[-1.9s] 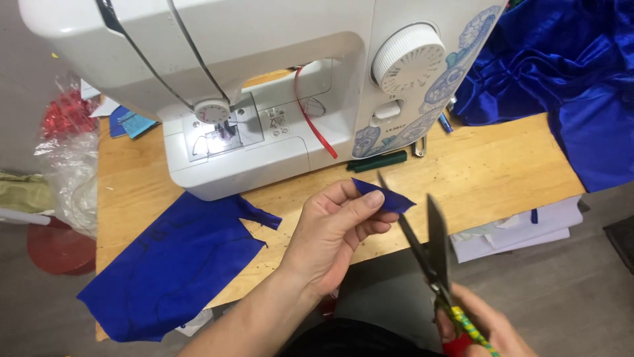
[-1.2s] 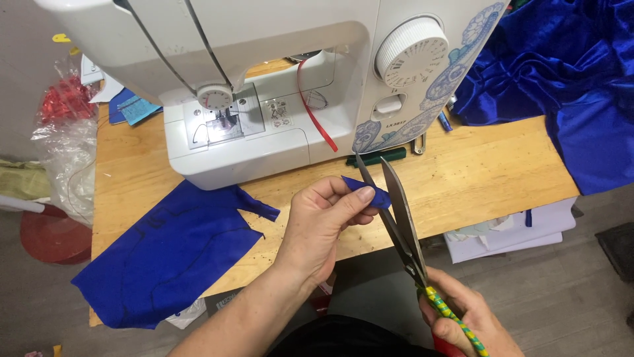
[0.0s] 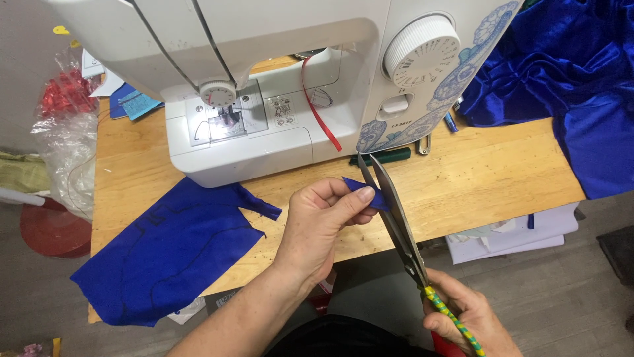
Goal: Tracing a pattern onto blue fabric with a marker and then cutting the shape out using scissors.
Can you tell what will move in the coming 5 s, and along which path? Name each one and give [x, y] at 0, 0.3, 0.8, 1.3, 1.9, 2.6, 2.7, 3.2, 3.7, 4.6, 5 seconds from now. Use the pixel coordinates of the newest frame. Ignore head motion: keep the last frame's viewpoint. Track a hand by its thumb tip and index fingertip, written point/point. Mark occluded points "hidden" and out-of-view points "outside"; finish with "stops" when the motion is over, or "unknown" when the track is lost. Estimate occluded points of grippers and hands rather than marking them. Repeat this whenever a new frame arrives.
large scissors with green and yellow handles: [412, 266] [413, 266] [411, 266] [490, 211] [467, 188] [434, 252] [419, 265] [407, 276] [400, 263] [394, 261] [393, 262]
small pointed blue fabric piece: [369, 192] [365, 191] [361, 191] [394, 218] [396, 239] [392, 214] [385, 201] [372, 164] [375, 175] [369, 178] [365, 179]
left hand: [371, 193]/[361, 202] [369, 193]/[359, 200] [365, 192]/[358, 198] [396, 225]/[388, 230] [375, 213]/[399, 224] [386, 218]/[385, 212] [378, 205]/[376, 198] [365, 167]/[365, 159] [365, 185]/[363, 179] [361, 185]/[355, 181] [357, 185]/[353, 182]
right hand: [427, 320]/[416, 271] [428, 320]/[417, 272] [420, 320]/[412, 272] [452, 263]/[459, 204] [420, 246]/[434, 188] [448, 315]/[409, 248] [438, 324]/[398, 259] [429, 327]/[396, 276] [416, 311]/[391, 264] [400, 309]/[390, 265] [399, 308]/[388, 267]

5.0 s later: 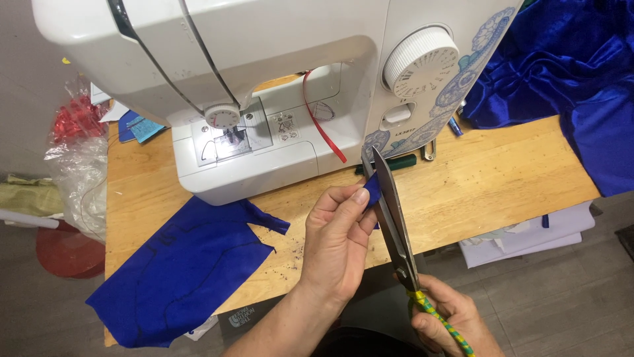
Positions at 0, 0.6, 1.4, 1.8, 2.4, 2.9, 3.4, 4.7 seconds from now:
large scissors with green and yellow handles: [405, 271] [408, 273] [411, 272] [410, 272] [411, 279] [429, 279] [420, 283] [431, 275]
small pointed blue fabric piece: [371, 189] [368, 197] [365, 201] [362, 201] [363, 205] [362, 203] [360, 212] [336, 208]
left hand: [364, 196]/[359, 193] [359, 198]/[354, 195] [357, 201]/[352, 201] [354, 201]/[351, 199] [356, 205]/[352, 202] [356, 209]/[354, 193] [356, 222]/[345, 187] [335, 204]/[322, 192]
right hand: [414, 319]/[400, 276] [415, 320]/[403, 281] [425, 323]/[407, 278] [420, 321]/[406, 279] [439, 326]/[402, 292] [445, 327]/[414, 280] [440, 336]/[412, 285] [419, 326]/[416, 275]

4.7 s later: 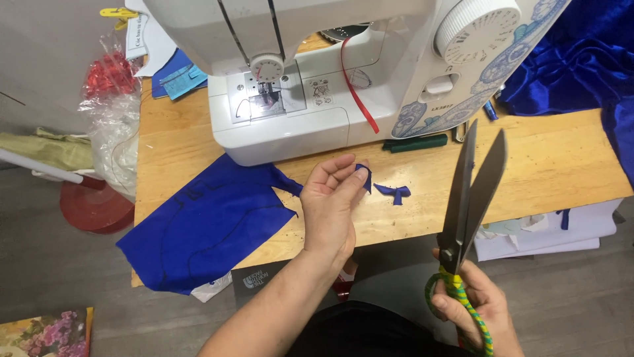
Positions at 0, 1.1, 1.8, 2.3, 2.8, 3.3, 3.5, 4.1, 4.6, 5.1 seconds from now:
large scissors with green and yellow handles: [451, 253] [486, 269] [587, 278] [557, 195] [514, 115] [484, 111] [477, 130] stops
small pointed blue fabric piece: [365, 177] [365, 174] [411, 206] [450, 233] [415, 198] [403, 195] [392, 200] [398, 207] [359, 217] [331, 215]
thin blue fabric trimmings: [395, 192] [395, 192] [522, 301] [531, 329] [531, 329] hidden hidden hidden hidden hidden
left hand: [364, 172]/[351, 160] [363, 173]/[369, 165] [533, 287]/[552, 283] [448, 235]/[453, 223] [414, 196]/[420, 185] [400, 194]/[408, 179] [386, 198]/[399, 181] [386, 207]/[400, 186] [345, 216]/[350, 190] [234, 225]/[217, 202]
right hand: [434, 300]/[434, 252] [477, 309]/[479, 270] [567, 315]/[575, 271] [556, 243]/[568, 207] [527, 150]/[524, 120] [484, 116]/[495, 98] [477, 124]/[481, 108] [401, 215]/[402, 174] [367, 210]/[368, 179] [338, 202]/[335, 173]

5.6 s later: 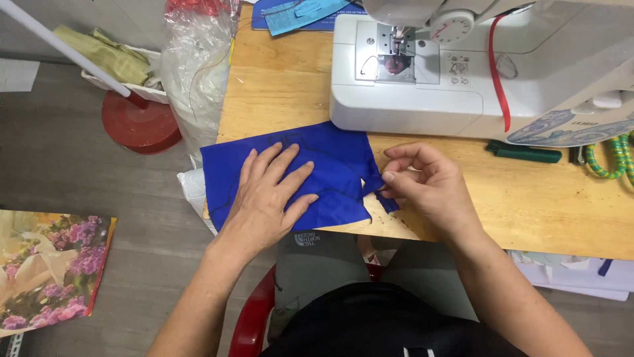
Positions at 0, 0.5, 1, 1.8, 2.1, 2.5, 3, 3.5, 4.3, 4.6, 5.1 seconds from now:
small pointed blue fabric piece: [373, 185] [371, 179] [367, 198] [371, 205] [382, 207] [385, 190] [372, 206] [368, 206] [366, 202] stops
left hand: [314, 197]/[311, 167] [313, 197]/[311, 167] [312, 197]/[310, 168] [312, 196]/[310, 167] [313, 195]/[311, 166] [315, 189]/[313, 163] [362, 201]/[372, 178] [359, 190]/[371, 187] [352, 175]/[362, 179] [328, 193]/[329, 191] [324, 196]/[327, 191]
right hand: [388, 177]/[390, 153] [383, 173]/[390, 145] [368, 213]/[358, 211] [372, 219]/[376, 216] [401, 206]/[398, 208] [398, 192]/[401, 194] [389, 214]/[389, 195] [377, 228]/[377, 212] [374, 230]/[374, 220] [374, 209]/[368, 201] [370, 208]/[369, 199]

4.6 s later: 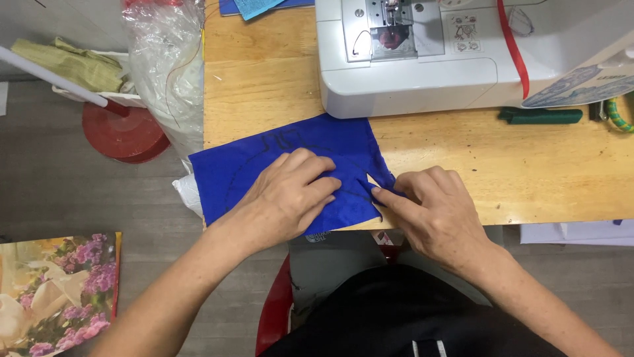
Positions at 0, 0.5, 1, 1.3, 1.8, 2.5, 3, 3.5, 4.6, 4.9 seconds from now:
left hand: [334, 193]/[335, 191] [330, 196]/[333, 190] [341, 207]/[345, 197] [345, 206]/[351, 195] [350, 204]/[370, 195] [355, 205]/[372, 194] [356, 214]/[368, 190] [286, 193]/[286, 166] [272, 201]/[256, 181] [331, 234]/[320, 228]
right hand: [386, 202]/[379, 194] [381, 202]/[379, 192] [390, 197]/[389, 192] [386, 199]/[385, 193] [412, 217]/[403, 213] [399, 204]/[400, 203] [383, 201]/[387, 197] [379, 201]/[382, 188] [403, 217]/[394, 201] [404, 219]/[396, 205]

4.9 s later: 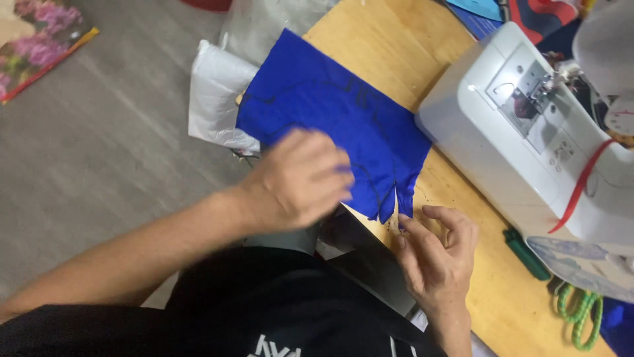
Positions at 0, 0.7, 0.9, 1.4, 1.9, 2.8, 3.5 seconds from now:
small pointed blue fabric piece: [386, 205] [386, 205] [386, 205] [393, 208] [394, 209] [403, 230] [448, 247]
left hand: [353, 192]/[348, 180] [379, 220]/[360, 223] [380, 220]/[360, 225] [387, 235]/[391, 218] [389, 236]/[387, 219] [353, 158]/[364, 109] [359, 144]/[371, 108]
right hand: [401, 234]/[404, 220] [397, 234]/[398, 220] [397, 236]/[397, 221] [391, 239]/[395, 221] [394, 237]/[401, 218] [401, 251]/[408, 234] [446, 265]/[448, 260]

